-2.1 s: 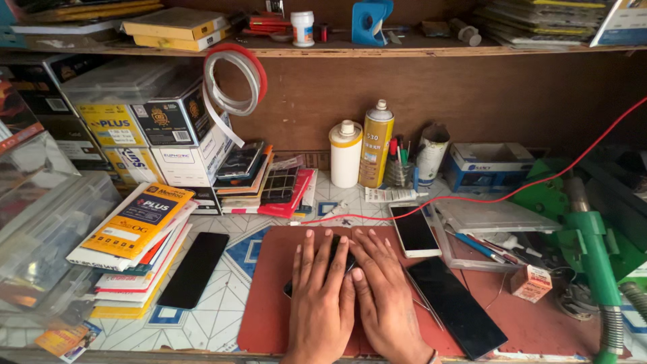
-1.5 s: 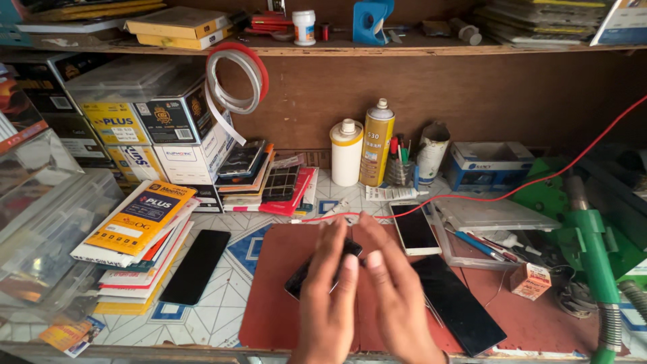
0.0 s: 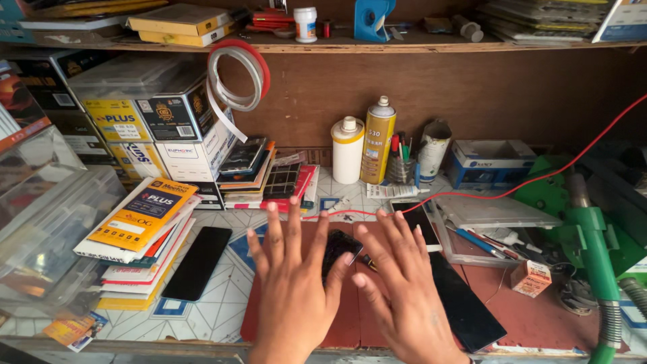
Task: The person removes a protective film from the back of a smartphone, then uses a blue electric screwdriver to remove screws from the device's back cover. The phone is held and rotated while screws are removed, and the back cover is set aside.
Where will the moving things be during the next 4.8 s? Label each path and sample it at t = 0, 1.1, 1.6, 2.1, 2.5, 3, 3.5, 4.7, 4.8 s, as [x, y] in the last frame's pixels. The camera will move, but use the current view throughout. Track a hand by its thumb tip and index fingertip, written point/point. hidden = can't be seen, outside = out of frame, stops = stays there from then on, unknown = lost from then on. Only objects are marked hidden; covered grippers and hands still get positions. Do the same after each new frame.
light blue smartphone with cracked screen: [334, 258] [332, 265] [331, 269] [325, 266] [324, 268] [329, 268] [331, 251] [329, 256] [327, 247]
yellow and black screwdriver: [372, 264] [372, 264] [380, 258] [381, 275] [386, 297] [397, 274] [397, 268] hidden hidden
left hand: [349, 257]/[323, 213] [337, 284]/[312, 245] [342, 288]/[312, 246] [333, 289]/[306, 242] [333, 285]/[302, 245] [338, 288]/[309, 257] [333, 268]/[315, 247] [342, 276]/[314, 249] [344, 263]/[311, 237]
right hand: [358, 278]/[362, 228] [373, 279]/[367, 261] [383, 269]/[372, 238] [394, 261]/[389, 251] [425, 258]/[434, 248] [393, 278]/[398, 265] [390, 301]/[394, 290] [368, 256]/[370, 250] [375, 255]/[377, 242]

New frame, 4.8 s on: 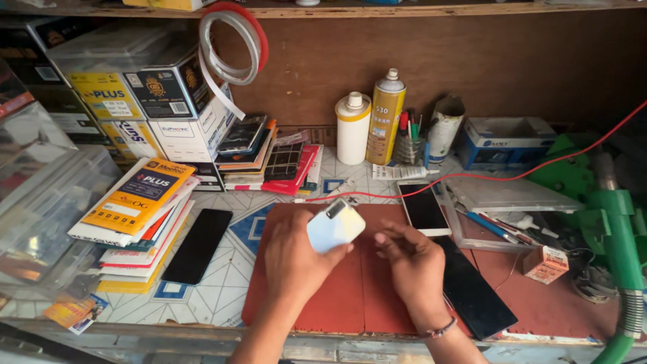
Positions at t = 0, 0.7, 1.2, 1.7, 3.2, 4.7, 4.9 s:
light blue smartphone with cracked screen: [331, 231] [344, 232] [340, 234] [342, 236] stops
small thin metal pry blade: hidden hidden hidden hidden [383, 232] [374, 221] [372, 222]
left hand: [348, 246]/[314, 219] [366, 239]/[329, 195] [353, 243]/[319, 192] [353, 246]/[325, 196] [351, 246]/[333, 199] [353, 228]/[368, 213] [352, 228]/[363, 216]

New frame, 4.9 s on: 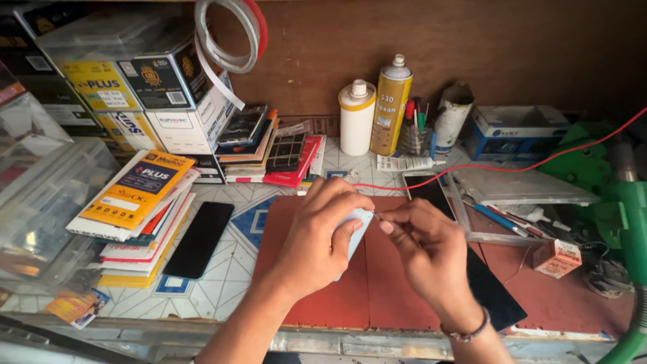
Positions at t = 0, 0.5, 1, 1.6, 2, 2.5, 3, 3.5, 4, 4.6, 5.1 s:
light blue smartphone with cracked screen: [351, 233] [344, 242] [335, 246] [333, 245] [333, 246] [332, 245] [332, 245] [331, 245] [326, 245] stops
yellow and black screwdriver: hidden hidden hidden hidden hidden [399, 252] hidden hidden hidden [425, 286] [425, 286]
small thin metal pry blade: [377, 215] [368, 214] [356, 216] [352, 214] [348, 218] [347, 214] [351, 221] [348, 228] hidden hidden hidden
left hand: [356, 222]/[368, 209] [349, 220]/[361, 211] [332, 223]/[343, 212] [328, 222]/[337, 206] [325, 223]/[335, 209] [323, 223]/[330, 207] [322, 225]/[329, 208] [323, 224]/[329, 207] [346, 219]/[328, 214] [338, 230]/[328, 221] [343, 237]/[321, 228]
right hand: [385, 225]/[385, 220] [377, 221]/[377, 214] [367, 224]/[368, 224] [363, 222]/[363, 212] [366, 227]/[355, 222] [358, 226]/[359, 213] [360, 228]/[362, 218] [356, 236]/[356, 228] [358, 240]/[351, 238] [354, 253]/[353, 247] [349, 261]/[354, 255]

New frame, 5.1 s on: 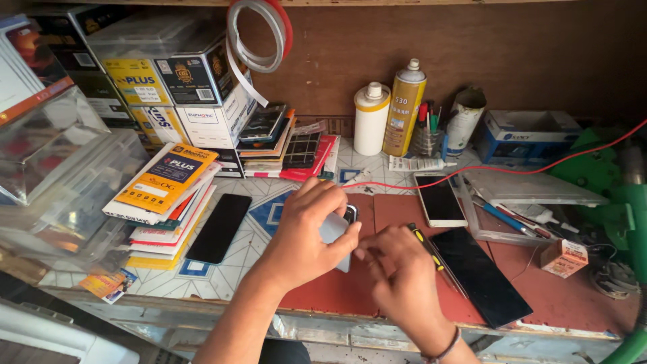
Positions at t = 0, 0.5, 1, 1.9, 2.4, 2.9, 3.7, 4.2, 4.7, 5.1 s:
light blue smartphone with cracked screen: [337, 234] [338, 235] [338, 236] [339, 241] [338, 238] [338, 235] [332, 232] [321, 228] [311, 227] [306, 226]
small thin metal pry blade: hidden hidden [353, 264] hidden hidden hidden [364, 249] [354, 252] [346, 255] hidden
left hand: [357, 228]/[336, 218] [344, 238]/[333, 222] [340, 238]/[337, 220] [346, 246]/[335, 233] [340, 246]/[336, 231] [338, 244]/[332, 230] [333, 237]/[326, 221] [320, 236]/[314, 218] [301, 236]/[297, 217] [293, 237]/[288, 217]
right hand: [361, 252]/[366, 247] [361, 268]/[353, 257] [360, 269]/[361, 261] [365, 271]/[362, 262] [356, 270]/[358, 266] [332, 324]/[331, 309] [366, 260]/[364, 249] [363, 269]/[356, 261] [360, 258]/[355, 255] [363, 262]/[355, 257]

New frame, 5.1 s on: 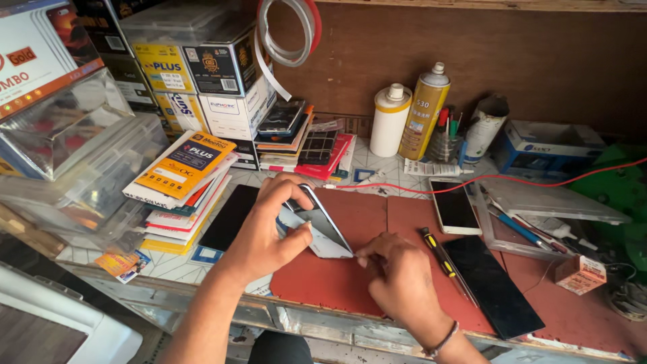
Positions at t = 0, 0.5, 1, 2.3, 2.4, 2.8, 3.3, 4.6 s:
light blue smartphone with cracked screen: [319, 221] [317, 222] [322, 220] [345, 235] [345, 235] [351, 236] [341, 234] [354, 215]
left hand: [305, 231]/[303, 211] [301, 232]/[304, 205] [299, 216]/[300, 197] [337, 227]/[326, 228] [336, 226]/[326, 227] [356, 236]/[349, 230] [368, 261]/[366, 230] [357, 193]/[338, 212]
right hand: [372, 263]/[365, 257] [372, 266]/[360, 259] [369, 252]/[370, 246] [393, 256]/[396, 250] [392, 257]/[396, 251] [390, 259]/[394, 251] [388, 261]/[392, 253] [403, 217]/[395, 210]

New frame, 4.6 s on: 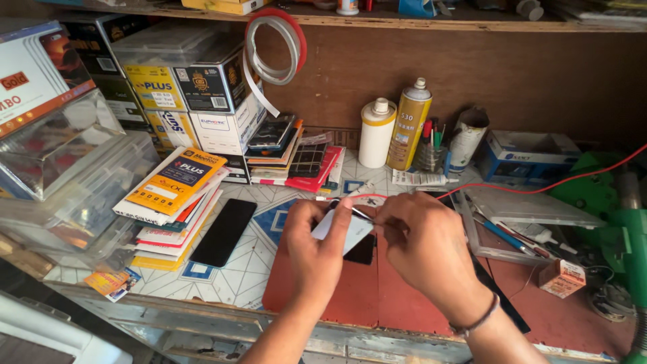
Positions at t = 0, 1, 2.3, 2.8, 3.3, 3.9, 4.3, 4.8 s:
light blue smartphone with cracked screen: [344, 226] [329, 224] [313, 226] [314, 225] [312, 232] [312, 234] [309, 235] [311, 229]
small thin metal pry blade: [372, 221] [351, 225] [339, 237] [336, 238] hidden hidden hidden hidden
left hand: [346, 205]/[328, 224] [321, 222]/[316, 223] [302, 245]/[300, 221] [300, 253]/[300, 217] [295, 267]/[300, 217] [293, 270]/[301, 217] [291, 268]/[299, 229] [293, 247]/[316, 252]
right hand: [391, 227]/[383, 221] [367, 233]/[361, 226] [347, 243]/[350, 233] [346, 243]/[345, 235] [348, 255]/[343, 250] [355, 259]/[345, 251] [337, 257]/[338, 254] [345, 254]/[340, 251]

